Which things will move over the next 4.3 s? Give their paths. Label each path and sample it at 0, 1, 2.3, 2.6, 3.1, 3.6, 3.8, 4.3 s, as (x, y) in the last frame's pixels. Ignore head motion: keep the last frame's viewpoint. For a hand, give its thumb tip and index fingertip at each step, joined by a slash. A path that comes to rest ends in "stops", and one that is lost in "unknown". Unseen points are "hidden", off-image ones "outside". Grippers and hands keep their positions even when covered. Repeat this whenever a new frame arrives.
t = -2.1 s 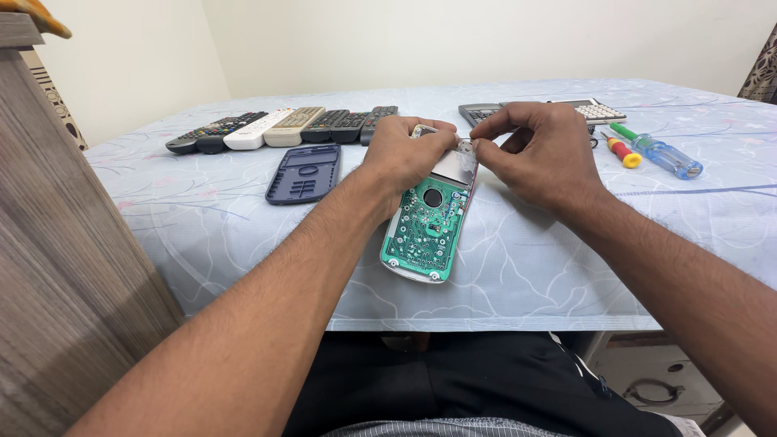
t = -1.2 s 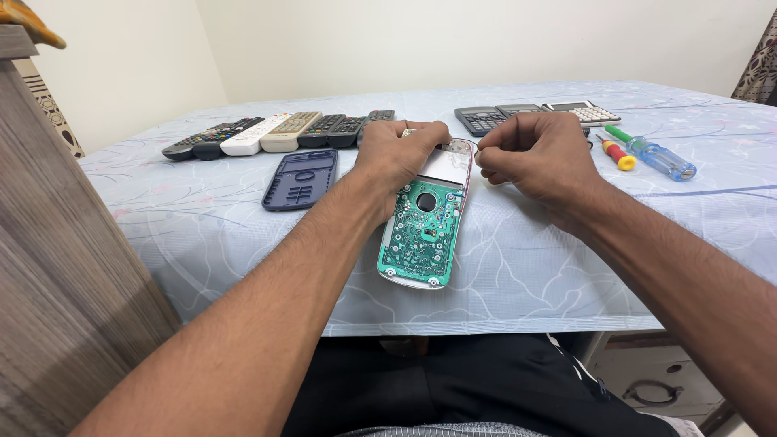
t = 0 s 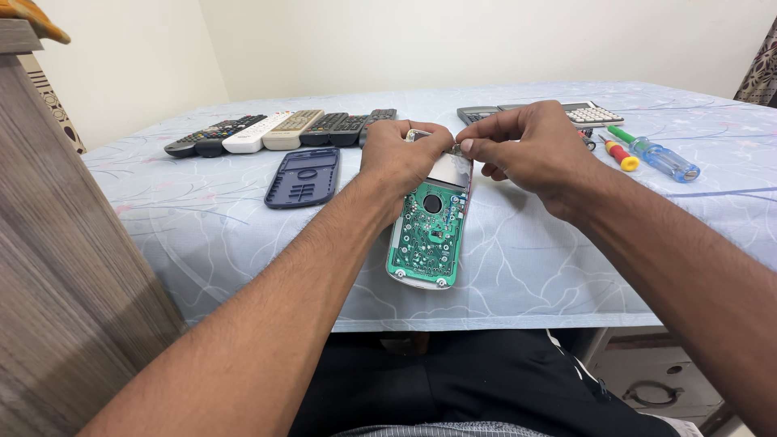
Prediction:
left hand: (447, 142)/(450, 145) (453, 146)/(450, 139) (461, 149)/(453, 138) (458, 147)/(448, 132) (461, 134)/(445, 128) (464, 140)/(436, 121) (463, 138)/(431, 118) (451, 142)/(427, 119)
right hand: (465, 151)/(463, 146) (467, 146)/(468, 153) (465, 150)/(462, 161) (476, 142)/(462, 145) (478, 144)/(468, 144) (481, 143)/(470, 142) (480, 142)/(471, 143) (482, 137)/(473, 136)

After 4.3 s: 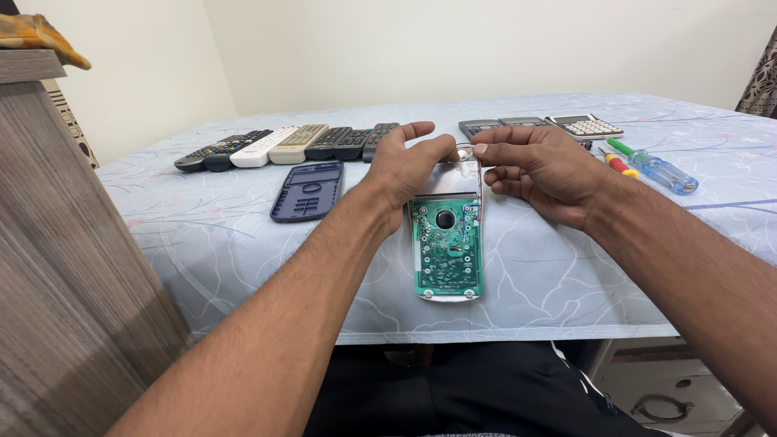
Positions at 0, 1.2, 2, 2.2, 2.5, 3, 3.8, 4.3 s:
left hand: (451, 156)/(427, 133) (457, 167)/(422, 123) stops
right hand: (481, 151)/(473, 149) (481, 153)/(475, 150) (478, 156)/(474, 152) (479, 154)/(475, 152) (480, 156)/(475, 152) (468, 164)/(466, 168) (471, 161)/(472, 151) (476, 157)/(468, 149)

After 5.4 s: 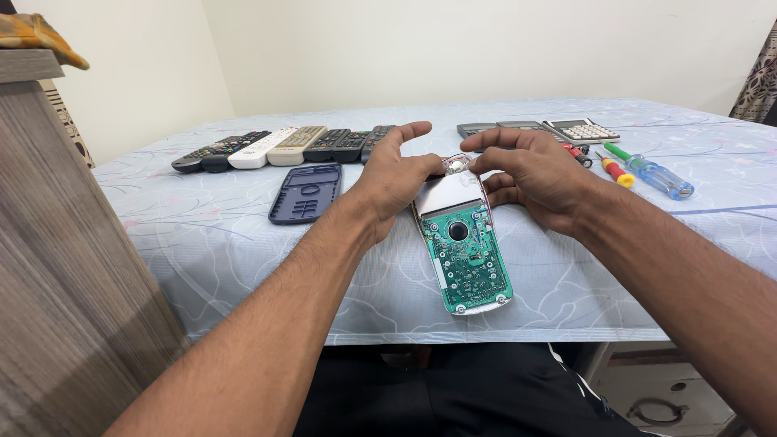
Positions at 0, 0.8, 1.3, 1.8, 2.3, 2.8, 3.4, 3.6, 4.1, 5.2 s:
calculator body with green circuit board: (458, 235) (459, 233) (455, 235) (456, 234) (457, 235) (450, 236) (450, 237) (452, 232) (453, 202) (449, 184)
left hand: (445, 166)/(424, 130) (441, 164)/(424, 130) (443, 162)/(418, 126) (443, 164)/(416, 127) (443, 166)/(416, 126) (442, 165)/(414, 125) (441, 164)/(414, 129) (437, 153)/(410, 117) (428, 180)/(421, 165) (428, 162)/(413, 151)
right hand: (473, 166)/(464, 154) (470, 161)/(471, 162) (477, 162)/(474, 167) (480, 158)/(477, 169) (471, 166)/(472, 153) (477, 174)/(469, 150) (479, 172)/(469, 162) (479, 188)/(468, 180) (476, 191)/(468, 181) (463, 172)/(470, 170)

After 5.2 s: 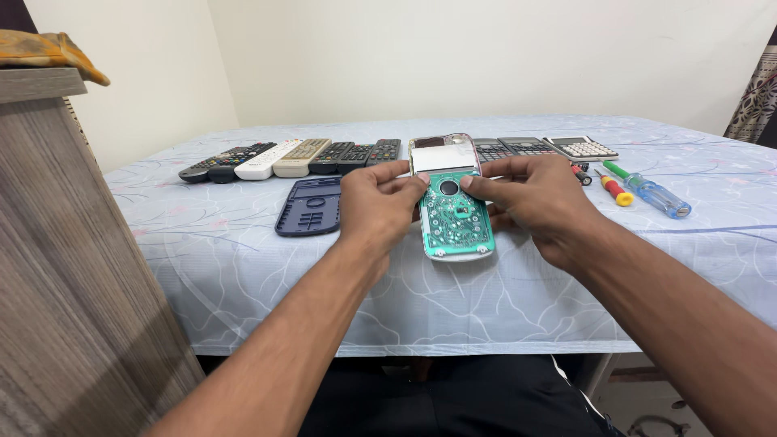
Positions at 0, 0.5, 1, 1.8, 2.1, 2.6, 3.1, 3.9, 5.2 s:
calculator body with green circuit board: (450, 197) (439, 197) (436, 201) (436, 201) (439, 220) stops
blue calculator back cover: (311, 205) (311, 205) (311, 205) (311, 205) (311, 205) (311, 205) (321, 198) (427, 168) (432, 176)
left hand: (430, 174)/(415, 164) (414, 186)/(397, 175) (409, 200)/(397, 174) (407, 187)/(402, 175) (328, 152)/(330, 142) (247, 180)/(263, 189) (298, 219)/(278, 171) (398, 197)/(384, 160) (419, 162)/(419, 177)
right hand: (464, 185)/(471, 183) (446, 188)/(460, 193) (447, 194)/(462, 198) (451, 181)/(462, 191) (456, 151)/(456, 172) (375, 146)/(364, 189) (367, 170)/(367, 182) (471, 185)/(461, 169) (466, 179)/(465, 173)

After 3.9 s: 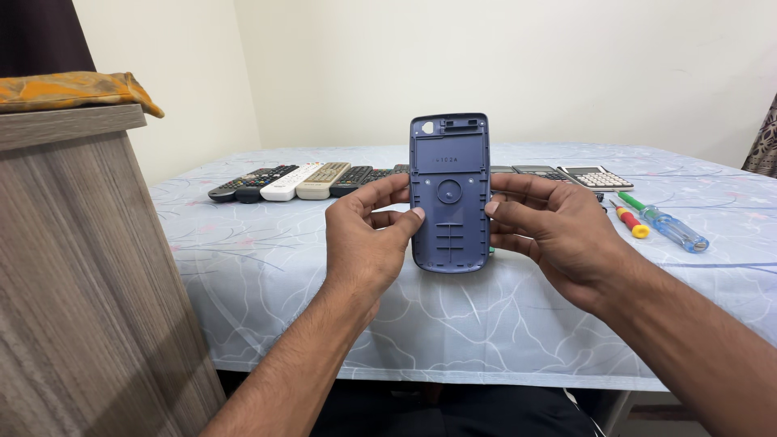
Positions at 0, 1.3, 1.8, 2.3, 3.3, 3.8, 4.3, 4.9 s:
blue calculator back cover: (450, 193) (454, 200) (460, 213) (460, 218) (459, 222) (453, 203) (463, 168) (459, 177)
left hand: (419, 217)/(406, 182) (439, 185)/(438, 199) (441, 206)/(414, 209) (441, 209)/(408, 214) (445, 218)/(416, 224) (439, 193)/(426, 198) (444, 175)/(427, 165) (438, 181)/(423, 170)
right hand: (489, 209)/(479, 192) (484, 203)/(483, 196) (483, 212)/(487, 210) (483, 216)/(486, 219) (481, 222)/(487, 218) (477, 211)/(485, 197) (484, 193)/(490, 166) (486, 193)/(485, 180)

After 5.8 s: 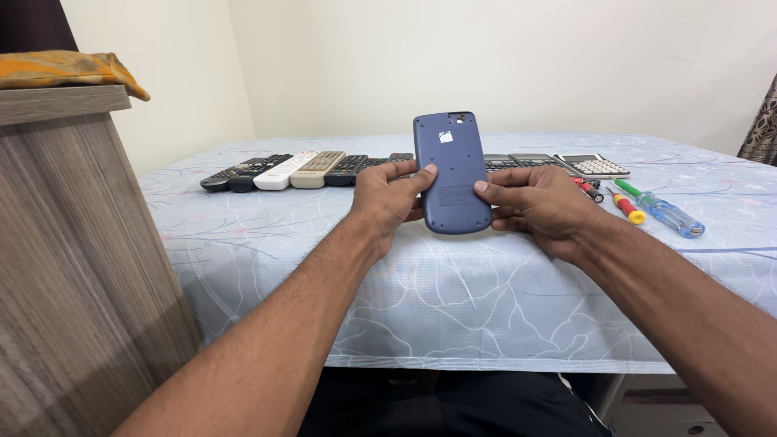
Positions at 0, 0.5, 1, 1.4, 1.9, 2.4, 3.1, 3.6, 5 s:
blue calculator back cover: (452, 172) (456, 176) (447, 177) (451, 174) (444, 163) (458, 178) (462, 199) (465, 228) (460, 252)
left hand: (432, 171)/(425, 172) (441, 180)/(439, 192) (435, 178)/(434, 197) (449, 182)/(446, 198) (439, 170)/(431, 173) (446, 183)/(444, 187) (437, 170)/(439, 186) (450, 189)/(448, 203) (441, 177)/(440, 192)
right hand: (478, 189)/(476, 192) (479, 175)/(480, 191) (476, 182)/(473, 192) (477, 181)/(474, 194) (469, 191)/(467, 180) (483, 162)/(467, 184) (487, 173)/(470, 189) (502, 155)/(485, 176) (482, 173)/(470, 202)

